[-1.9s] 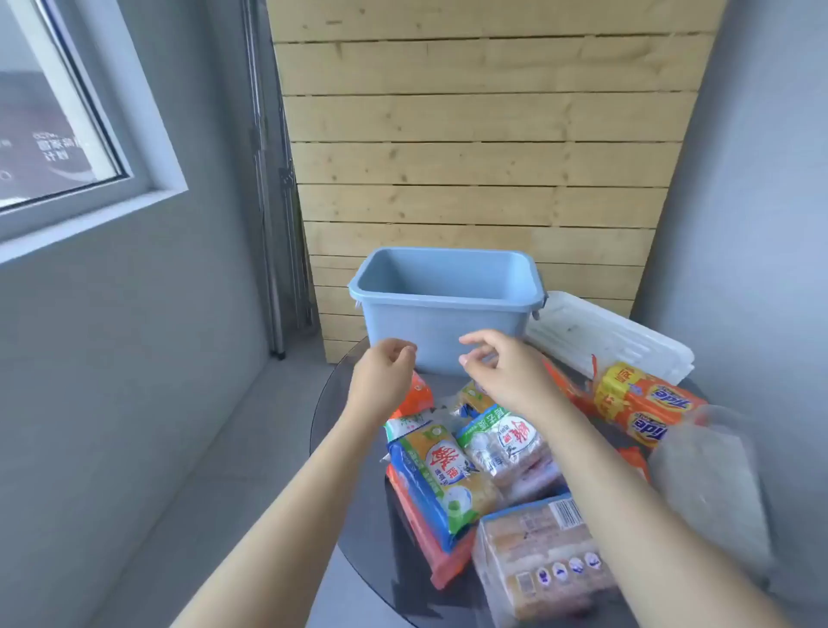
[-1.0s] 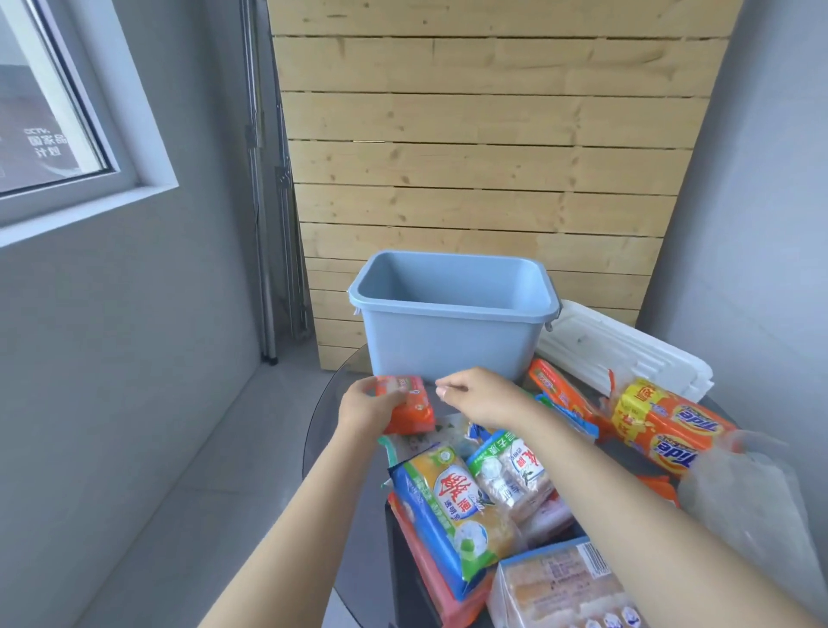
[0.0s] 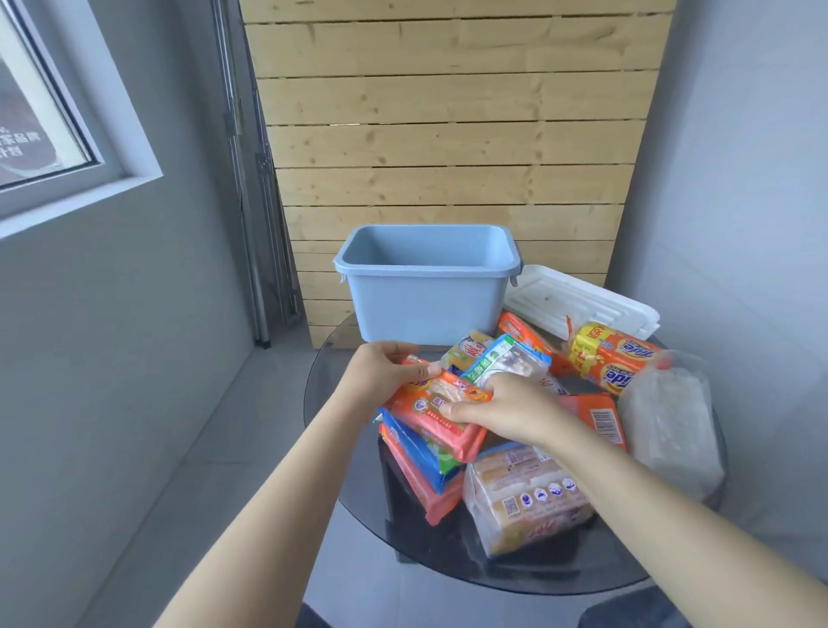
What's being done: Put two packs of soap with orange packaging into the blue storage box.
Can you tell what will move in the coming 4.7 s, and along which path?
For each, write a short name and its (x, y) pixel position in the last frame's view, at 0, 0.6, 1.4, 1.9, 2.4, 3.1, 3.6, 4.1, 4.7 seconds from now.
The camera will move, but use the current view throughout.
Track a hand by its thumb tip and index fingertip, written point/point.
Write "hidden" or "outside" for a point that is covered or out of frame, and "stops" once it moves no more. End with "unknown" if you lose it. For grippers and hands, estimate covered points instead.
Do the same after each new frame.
blue storage box: (428, 281) (428, 281) (428, 281) (428, 281) (428, 281) (420, 263) (418, 270) (423, 257) (415, 266)
orange soap pack: (439, 408) (426, 412) (384, 350) (412, 220) (416, 247) (405, 287) (403, 302) (400, 304) (379, 312)
blue and yellow soap pack: (424, 453) (419, 454) (382, 395) (413, 259) (418, 269) (405, 312) hidden hidden hidden
left hand: (441, 370)/(421, 351) (421, 373)/(411, 384) (365, 332)/(367, 336) (391, 205)/(391, 212) (410, 239)/(400, 245) (394, 284)/(379, 291) (388, 293)/(381, 295) (352, 252)/(358, 239) (323, 261)/(317, 218)
right hand: (437, 405)/(477, 415) (427, 404)/(458, 387) (405, 339)/(439, 327) (438, 208)/(435, 216) (436, 246)/(434, 241) (421, 284)/(420, 283) (420, 296)/(430, 278) (419, 295)/(417, 288) (397, 306)/(397, 300)

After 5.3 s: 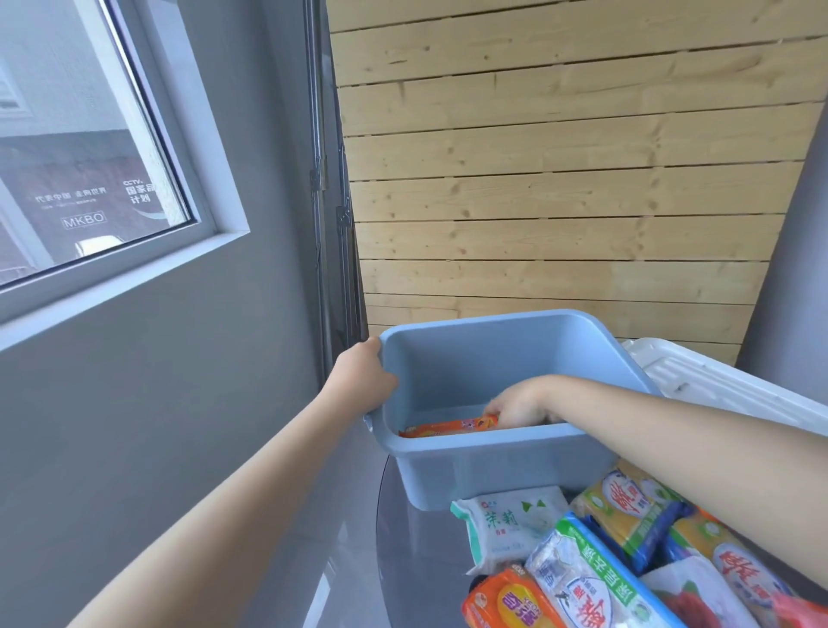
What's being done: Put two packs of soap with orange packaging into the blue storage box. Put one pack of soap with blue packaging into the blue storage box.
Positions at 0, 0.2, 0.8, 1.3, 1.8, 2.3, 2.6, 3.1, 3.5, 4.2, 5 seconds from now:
clear soap pack with blue and green edge: (595, 583) (595, 583) (595, 583) (595, 583) (580, 571) (630, 513) (657, 453) (617, 469) (605, 473) (603, 482) (595, 435)
blue and yellow soap pack: (627, 506) (627, 506) (627, 506) (627, 506) (627, 506) (627, 506) (627, 506) (627, 506) (629, 529) (623, 532) (628, 498)
left hand: (389, 376)/(387, 362) (401, 370)/(394, 361) (440, 355)/(447, 342) (565, 518)/(565, 508) (565, 531)/(571, 521) (604, 486)/(588, 451) (639, 444)/(621, 446) (613, 485)/(572, 472) (622, 474)/(601, 498) (607, 492)/(596, 495) (565, 434)/(574, 436)
right hand: (486, 447)/(488, 440) (475, 426)/(481, 434) (497, 349)/(497, 357) (603, 543)/(609, 545) (603, 590)/(607, 562) (668, 501)/(665, 466) (721, 449)/(709, 450) (665, 454)/(657, 450) (656, 465)/(655, 467) (637, 459)/(639, 458) (656, 412)/(658, 410)

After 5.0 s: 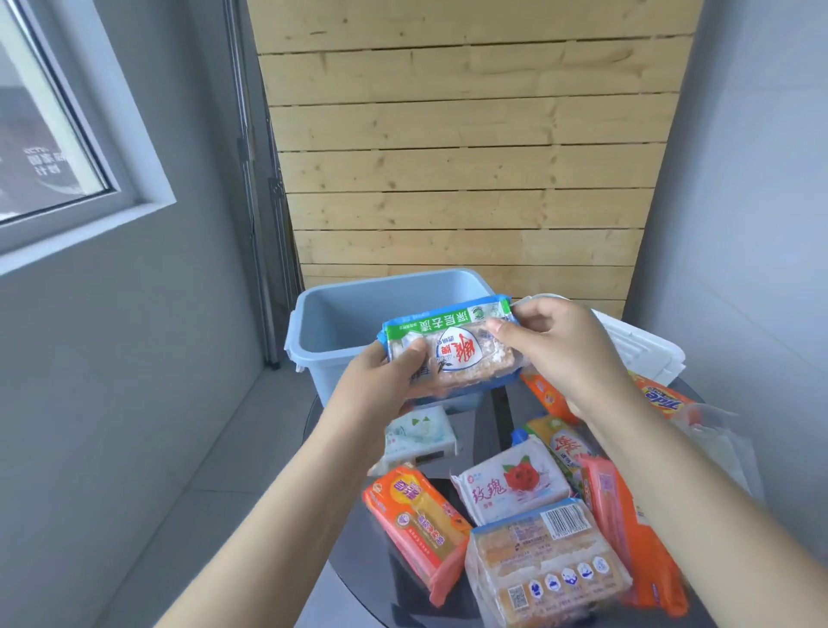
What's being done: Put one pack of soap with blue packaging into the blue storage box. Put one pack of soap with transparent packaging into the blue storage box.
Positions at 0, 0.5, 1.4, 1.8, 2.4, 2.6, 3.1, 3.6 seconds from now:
clear soap pack with blue and green edge: (453, 346) (385, 275) (369, 340) (367, 339) (362, 329) stops
blue and yellow soap pack: (472, 387) (377, 276) hidden hidden hidden hidden hidden hidden
left hand: (422, 341)/(430, 343) (367, 269)/(363, 280) (357, 326)/(354, 326) (359, 326)/(361, 332) (374, 292)/(391, 289) (387, 330)/(408, 328) (496, 510)/(495, 512) (503, 507)/(487, 539)
right hand: (485, 320)/(493, 321) (406, 259)/(420, 260) (391, 319)/(383, 339) (387, 300)/(377, 347) (406, 277)/(407, 294) (426, 332)/(420, 340) (508, 484)/(502, 482) (523, 510)/(531, 517)

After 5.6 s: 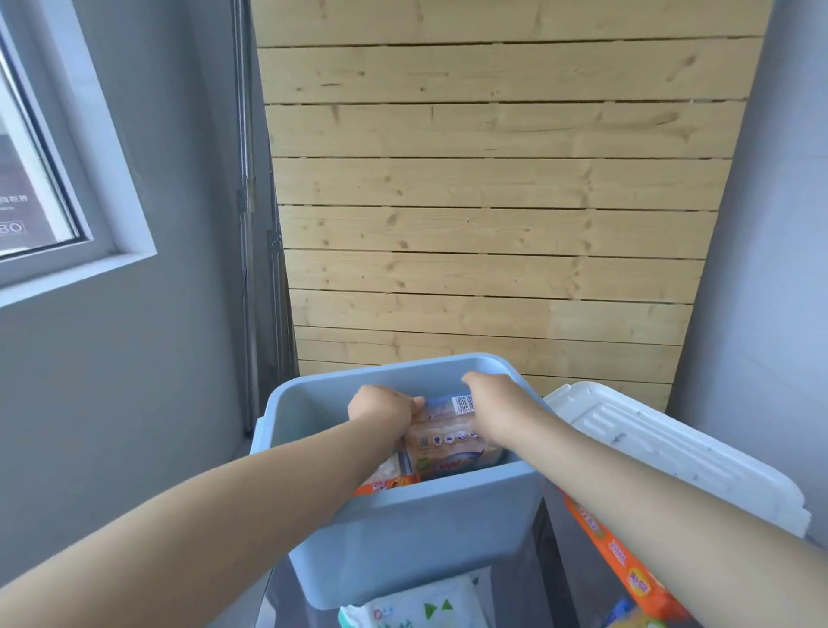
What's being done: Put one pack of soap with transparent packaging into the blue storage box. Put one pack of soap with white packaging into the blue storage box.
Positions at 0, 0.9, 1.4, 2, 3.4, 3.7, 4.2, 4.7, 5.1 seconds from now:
left hand: (421, 394)/(417, 408) (449, 426)/(446, 412) (626, 495)/(650, 491) outside outside outside outside outside outside
right hand: (483, 406)/(471, 387) (465, 407)/(452, 389) (701, 527)/(671, 508) outside outside outside (721, 604)/(699, 601) outside/(651, 601) outside/(644, 611)

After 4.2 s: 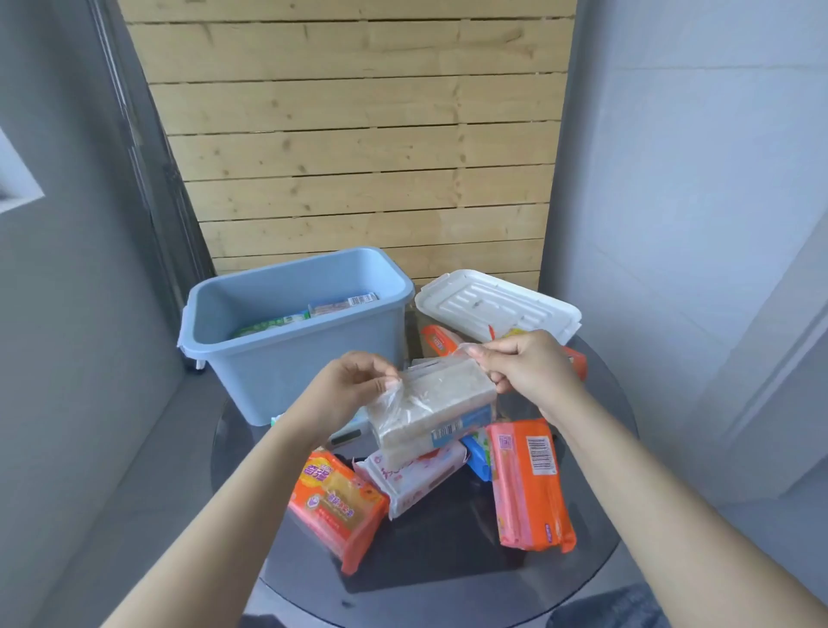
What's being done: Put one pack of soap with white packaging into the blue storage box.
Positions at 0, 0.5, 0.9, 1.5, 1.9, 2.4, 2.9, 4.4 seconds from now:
white soap pack in clear wrap: (433, 408) (427, 414) (432, 405) (362, 290) (328, 262) (338, 297) (337, 309) (331, 309)
left hand: (390, 383)/(397, 384) (396, 373)/(403, 382) (425, 432)/(417, 375) (358, 286)/(358, 248) (320, 257)/(320, 232) (326, 320)/(330, 301) (336, 309)/(342, 309) (328, 276)/(332, 283)
right hand: (468, 346)/(466, 353) (453, 371)/(442, 358) (453, 412)/(431, 358) (401, 275)/(384, 246) (351, 249)/(340, 227) (348, 299)/(338, 290) (354, 307)/(355, 309) (341, 266)/(351, 284)

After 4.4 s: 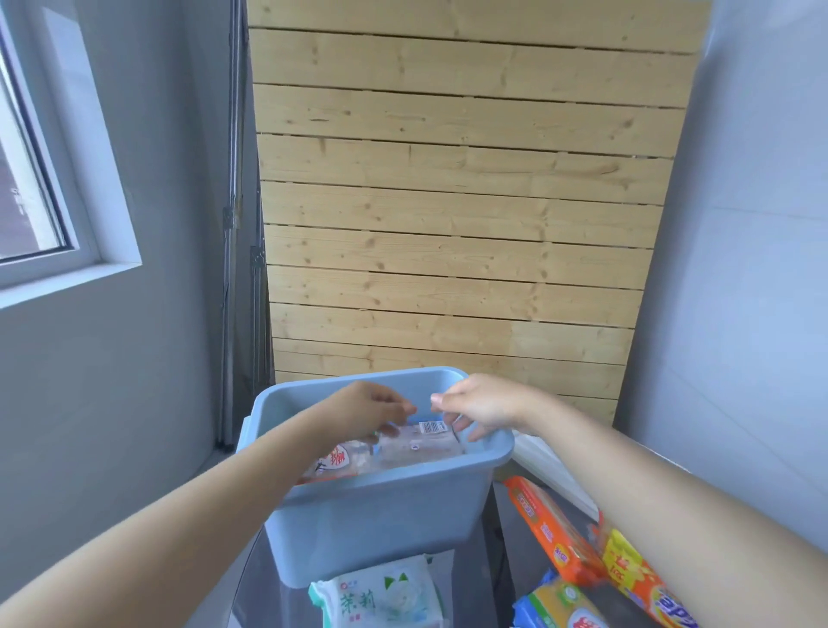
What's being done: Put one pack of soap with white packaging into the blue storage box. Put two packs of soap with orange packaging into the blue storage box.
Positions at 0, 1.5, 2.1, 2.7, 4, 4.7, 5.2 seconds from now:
orange soap pack: (554, 528) (561, 520) outside outside (533, 517) (387, 398) (393, 400)
orange soap pack: outside outside outside outside (512, 556) (388, 435) (402, 431)
left hand: (414, 407)/(415, 414) (509, 531)/(513, 526) (623, 591)/(639, 597) outside (490, 471)/(498, 459) (365, 384)/(367, 404) (370, 407)/(378, 411)
right hand: (431, 396)/(435, 414) (566, 545)/(573, 524) outside outside (587, 517)/(568, 499) (419, 382)/(417, 415) (414, 370)/(422, 408)

